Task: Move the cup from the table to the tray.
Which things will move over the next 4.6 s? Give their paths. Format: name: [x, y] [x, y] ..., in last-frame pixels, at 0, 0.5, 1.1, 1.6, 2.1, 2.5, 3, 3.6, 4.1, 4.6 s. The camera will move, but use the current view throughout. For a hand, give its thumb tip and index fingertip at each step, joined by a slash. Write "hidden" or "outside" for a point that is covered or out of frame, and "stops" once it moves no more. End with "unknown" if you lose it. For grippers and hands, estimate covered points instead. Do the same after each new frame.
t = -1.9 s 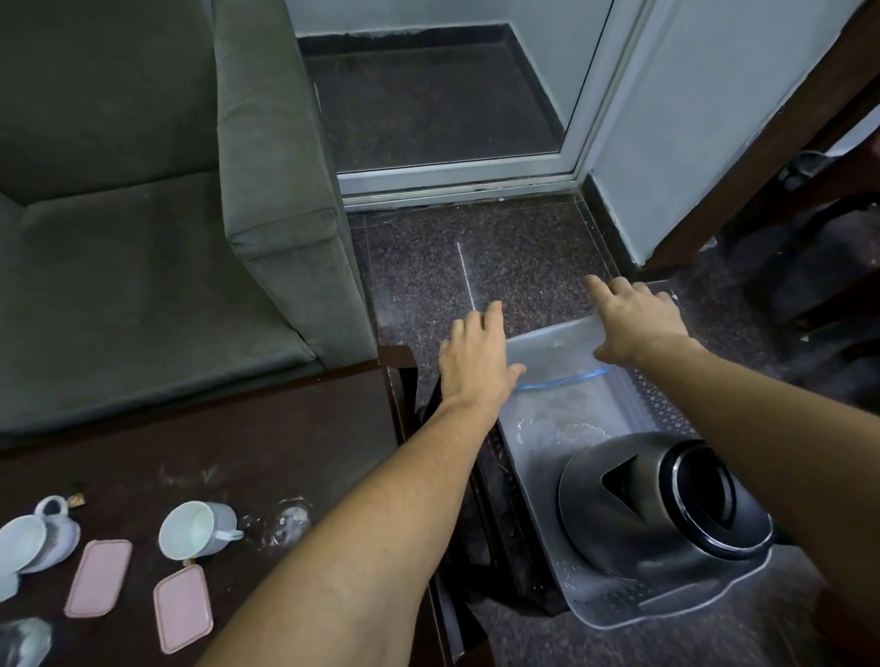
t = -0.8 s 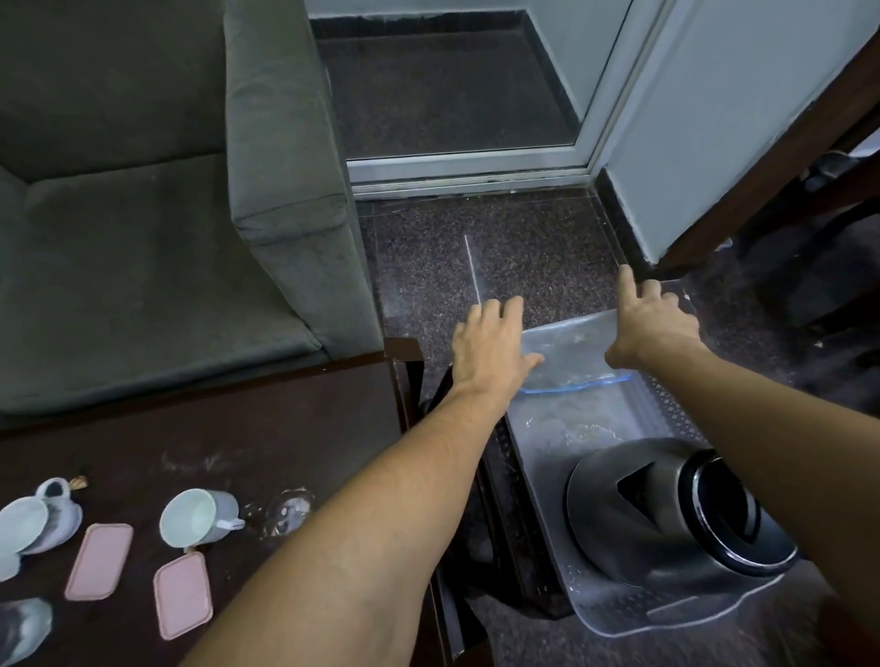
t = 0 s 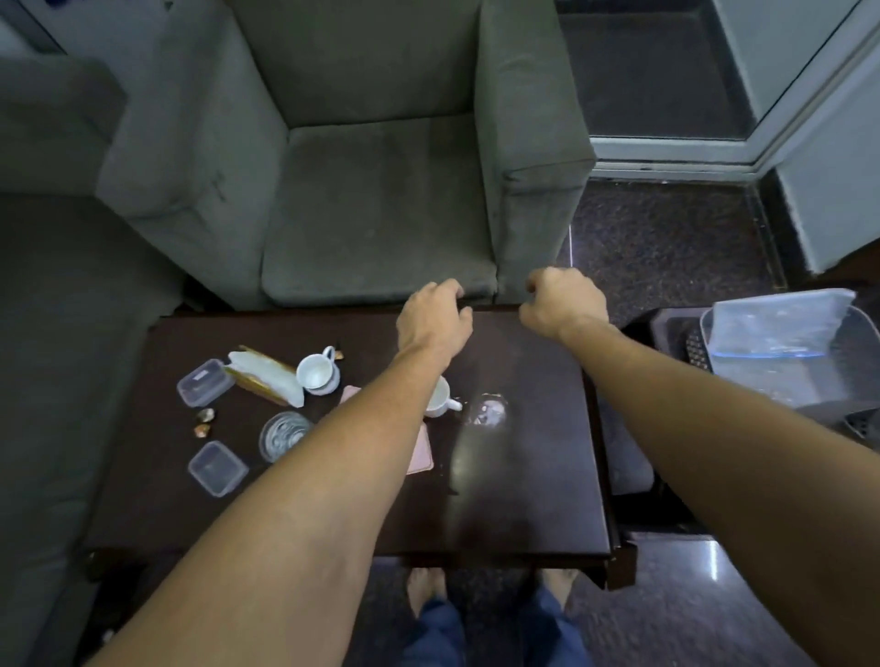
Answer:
white cup: [439, 397] [439, 397] [423, 389] [471, 354] [681, 322] [845, 323] [824, 359] [816, 344] hidden hidden
left hand: [467, 307]/[461, 296] [397, 373]/[401, 364] [402, 382]/[415, 380] [461, 336]/[466, 350] [671, 309]/[675, 327] [820, 315]/[814, 330] [809, 363]/[833, 366] [792, 366]/[815, 365] unknown
right hand: [532, 307]/[534, 292] [434, 396]/[445, 378] [412, 407]/[430, 379] [448, 366]/[470, 338] [675, 333]/[686, 306] [832, 346]/[862, 316] [829, 375]/[841, 347] [816, 369]/[833, 335] [678, 291]/[706, 297] [346, 342]/[343, 332]

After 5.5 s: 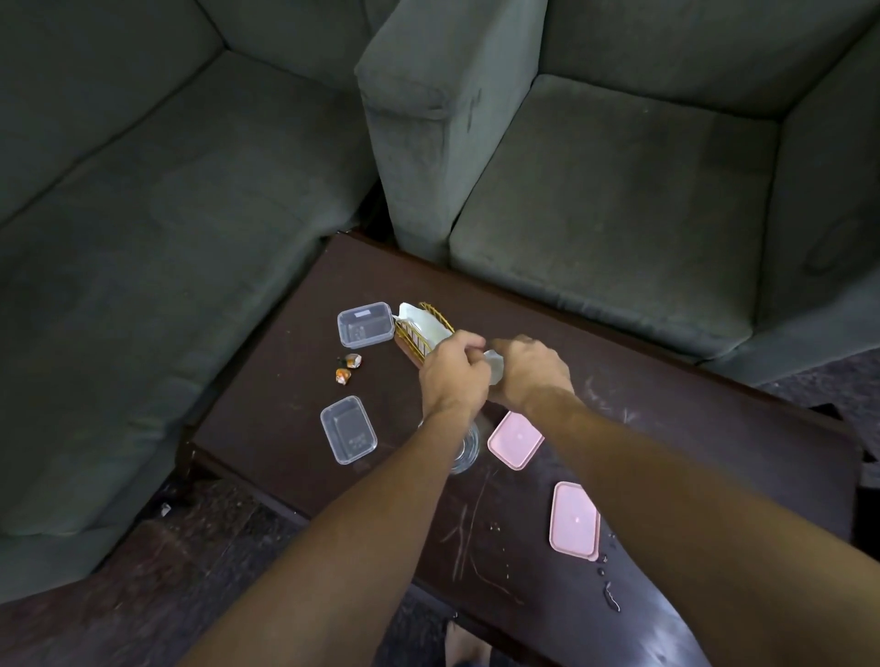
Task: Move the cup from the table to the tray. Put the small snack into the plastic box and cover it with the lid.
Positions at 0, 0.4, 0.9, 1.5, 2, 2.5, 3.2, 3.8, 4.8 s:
white cup: [491, 367] [520, 368] [761, 388] outside outside outside outside outside hidden
left hand: [472, 353]/[482, 340] [496, 390]/[503, 345] [843, 466]/[808, 392] outside outside outside outside [841, 423]/[836, 409] [558, 443]/[564, 434]
right hand: [483, 386]/[488, 355] [514, 382]/[533, 360] [832, 438]/[858, 416] outside outside outside outside outside [593, 474]/[601, 472]

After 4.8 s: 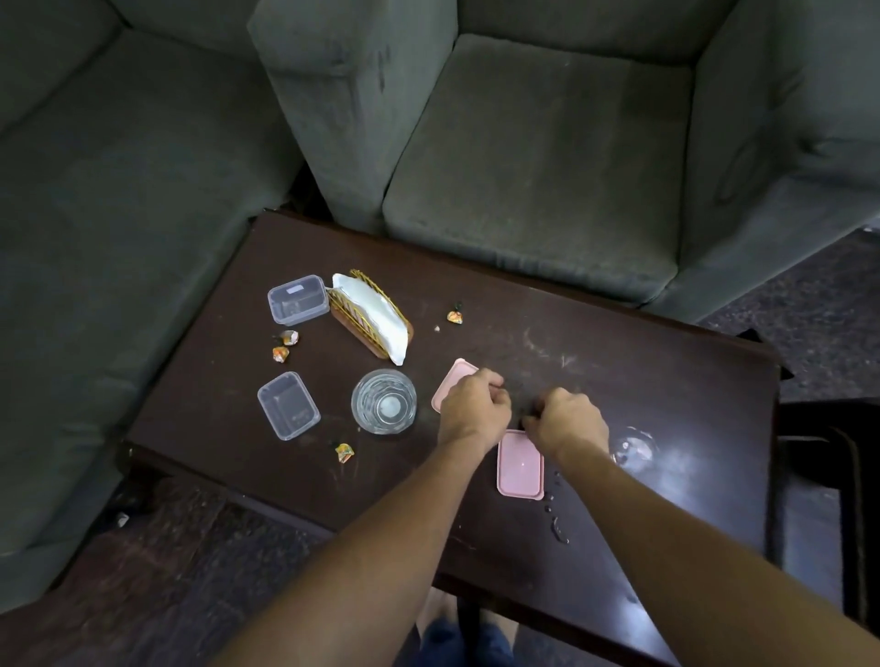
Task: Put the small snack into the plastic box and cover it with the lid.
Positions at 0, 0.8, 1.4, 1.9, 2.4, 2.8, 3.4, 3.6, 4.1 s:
clear plastic box: [289, 404] [289, 404] [289, 404] [285, 405] [299, 404] [303, 411] [314, 416] [319, 420] [328, 421]
pink lid: [520, 465] [520, 465] [520, 465] [520, 465] [520, 465] [520, 465] [520, 465] [520, 465] [518, 443]
small wrapped snack: [531, 419] hidden hidden [288, 402] stops
small wrapped snack: [344, 451] [344, 451] [344, 451] [350, 447] [356, 444] [347, 422] [343, 430] stops
left hand: [494, 391]/[502, 383] [429, 327]/[436, 313] [251, 367]/[262, 357] [243, 382]/[256, 372] [264, 400]/[271, 379] [269, 399]/[280, 375] [282, 400]/[292, 382] [291, 402]/[302, 383] [305, 399]/[311, 386]
right hand: [531, 417]/[541, 415] [463, 340]/[452, 335] [276, 381]/[282, 379] [295, 402]/[301, 406] [333, 451]/[348, 439] [298, 423]/[316, 426] [360, 468]/[370, 475] [461, 467]/[480, 470] [495, 462]/[535, 456]

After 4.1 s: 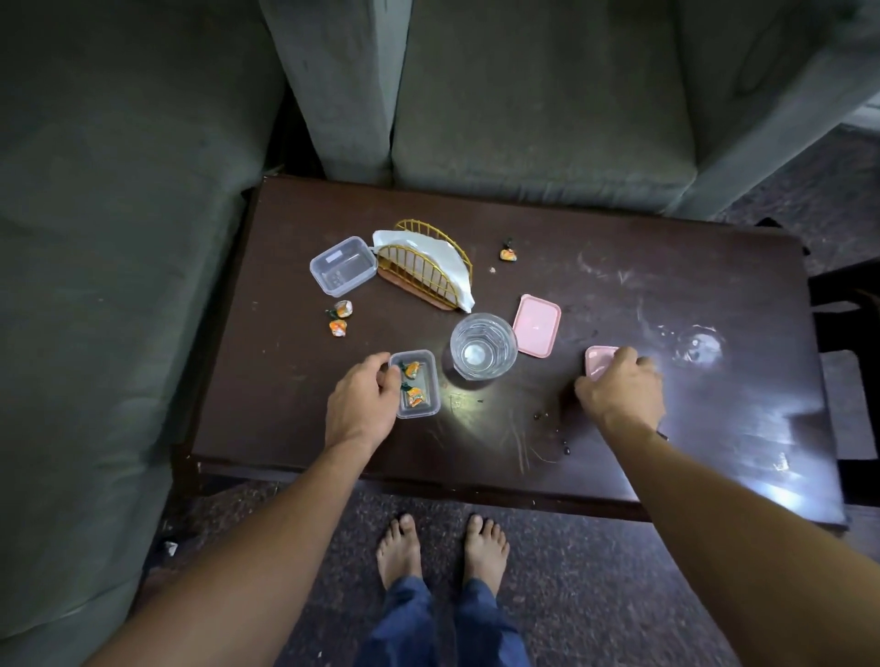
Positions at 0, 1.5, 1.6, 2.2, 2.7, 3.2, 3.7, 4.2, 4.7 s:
clear plastic box: [414, 384] [421, 415] [424, 415] [433, 408] [439, 419] [445, 419] stops
pink lid: [601, 363] [430, 424] [436, 424] [444, 430] [449, 419] stops
left hand: [391, 364]/[387, 353] [407, 411]/[411, 399] [410, 415]/[417, 404] [413, 414]/[419, 410] [422, 416]/[426, 411] [428, 410]/[428, 405] [429, 411]/[425, 426] stops
right hand: [588, 384]/[622, 370] [431, 402]/[449, 387] [431, 404]/[457, 383] [465, 416]/[460, 421] [473, 401]/[469, 417] [471, 395]/[471, 418] [463, 394]/[468, 430] [458, 406]/[465, 422] [458, 428]/[461, 421]

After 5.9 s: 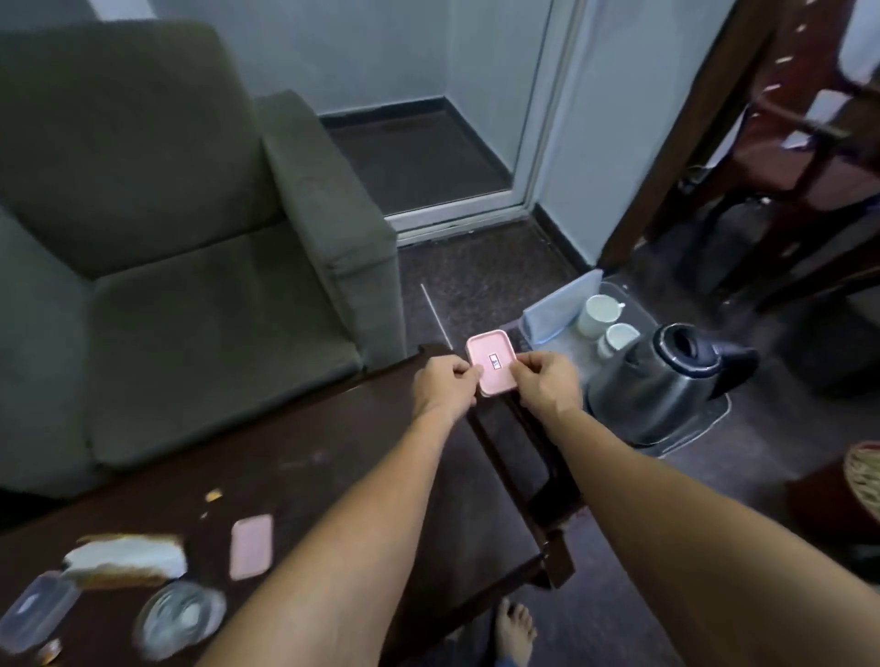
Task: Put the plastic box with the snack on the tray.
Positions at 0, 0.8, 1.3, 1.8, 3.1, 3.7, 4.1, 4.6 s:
clear plastic box: [492, 366] [576, 342] [584, 340] [588, 340] hidden hidden hidden hidden
clear plastic box: [37, 611] [37, 611] [37, 611] [37, 611] [37, 611] [41, 602] outside outside
pink lid: [492, 362] [576, 339] [584, 337] [588, 337] hidden hidden hidden hidden
left hand: [478, 367]/[477, 385] [564, 354]/[553, 349] [573, 354]/[564, 349] [577, 351]/[572, 352] outside/[6, 503] [21, 613]/[40, 594] outside outside
right hand: [511, 366]/[507, 363] [599, 336]/[601, 331] [603, 328]/[604, 330] [606, 321]/[605, 322] [14, 494]/[17, 495] [22, 566]/[28, 569] outside [52, 648]/[42, 642]

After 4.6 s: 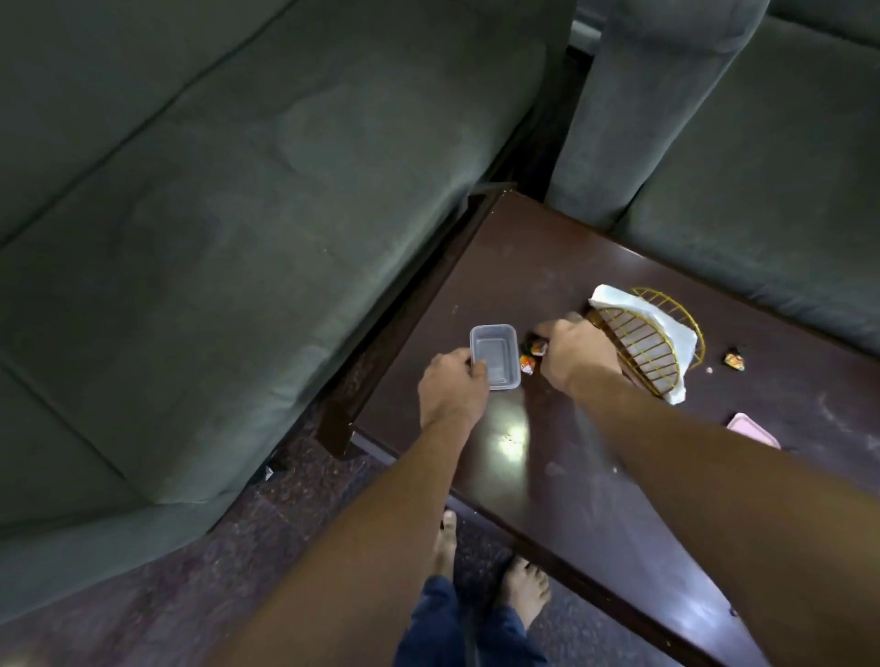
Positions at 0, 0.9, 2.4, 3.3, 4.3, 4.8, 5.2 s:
clear plastic box: [495, 356] [499, 356] [593, 384] [598, 389] [610, 391] [580, 387] [559, 390]
pink lid: [752, 430] [752, 430] [752, 430] [752, 430] [739, 456] [630, 327] [577, 370]
small wrapped snack: [538, 347] [608, 397] [608, 397] [608, 397] [608, 397] [608, 397] hidden
small wrapped snack: [734, 360] [734, 360] [734, 359] hidden [619, 378] [619, 378] hidden
left hand: [478, 360]/[477, 360] [477, 344]/[477, 351] [567, 373]/[567, 374] [588, 377]/[576, 388] [588, 369]/[575, 379] [559, 385]/[551, 382] [535, 350]/[538, 354]
right hand: [546, 352]/[532, 336] [544, 367]/[535, 343] [729, 373]/[729, 357] [611, 395]/[609, 374] [726, 426]/[788, 432] [612, 341]/[640, 337] [558, 386]/[585, 394]

